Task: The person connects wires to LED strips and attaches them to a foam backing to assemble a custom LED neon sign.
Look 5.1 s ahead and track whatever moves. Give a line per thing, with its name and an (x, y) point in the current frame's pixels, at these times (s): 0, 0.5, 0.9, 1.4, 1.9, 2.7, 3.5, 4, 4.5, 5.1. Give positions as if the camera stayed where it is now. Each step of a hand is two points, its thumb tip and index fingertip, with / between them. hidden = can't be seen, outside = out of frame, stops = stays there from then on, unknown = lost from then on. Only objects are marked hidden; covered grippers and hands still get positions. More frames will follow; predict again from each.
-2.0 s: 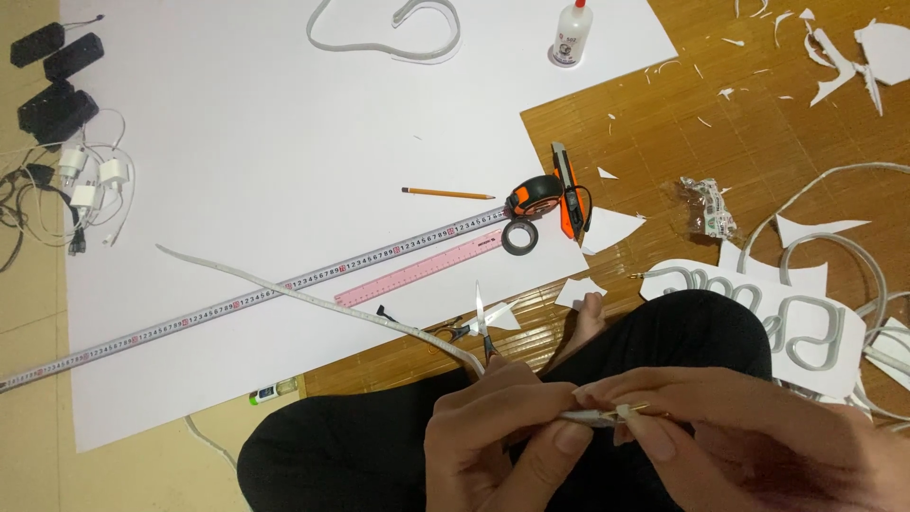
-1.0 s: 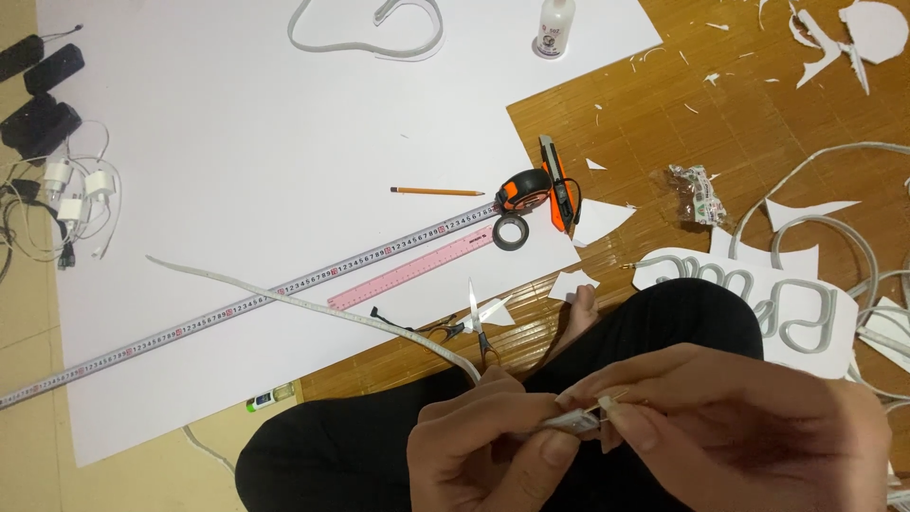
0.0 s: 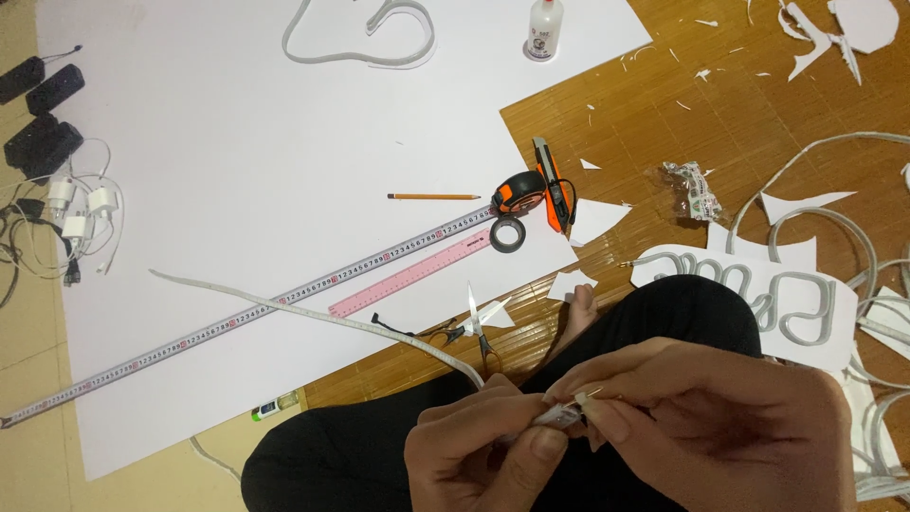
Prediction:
small white two-pin connector: (584, 401) (587, 404) (590, 403) (583, 392) (603, 419) (595, 432) (587, 458) (580, 461) (575, 459) (577, 452)
left hand: (558, 432)/(561, 415) (562, 432)/(566, 421) (559, 437)/(560, 417) (553, 429)/(552, 411) (559, 448)/(558, 440) (562, 453)/(559, 441) (530, 470)/(548, 467) (525, 460)/(545, 461) (529, 463)/(543, 457) (535, 455)/(548, 446)
right hand: (607, 428)/(603, 426) (611, 429)/(610, 427) (612, 425)/(623, 438) (604, 421)/(591, 393) (621, 453)/(612, 433) (626, 479)/(615, 454) (601, 492)/(585, 463) (591, 496)/(592, 481) (592, 496)/(585, 475) (575, 468)/(582, 440)

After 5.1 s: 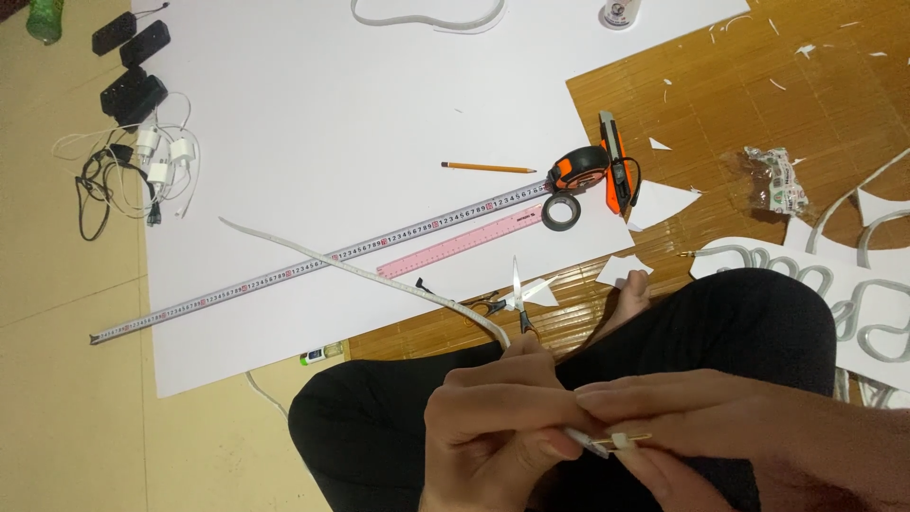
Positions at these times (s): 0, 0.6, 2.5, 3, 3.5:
small white two-pin connector: (623, 442) (636, 445) hidden hidden (648, 423)
left hand: (577, 440)/(591, 432) (591, 429)/(600, 427) (605, 429)/(605, 412) (618, 445)/(611, 426) (606, 428)/(595, 435)
right hand: (619, 458)/(630, 431) (645, 448)/(620, 417) unknown

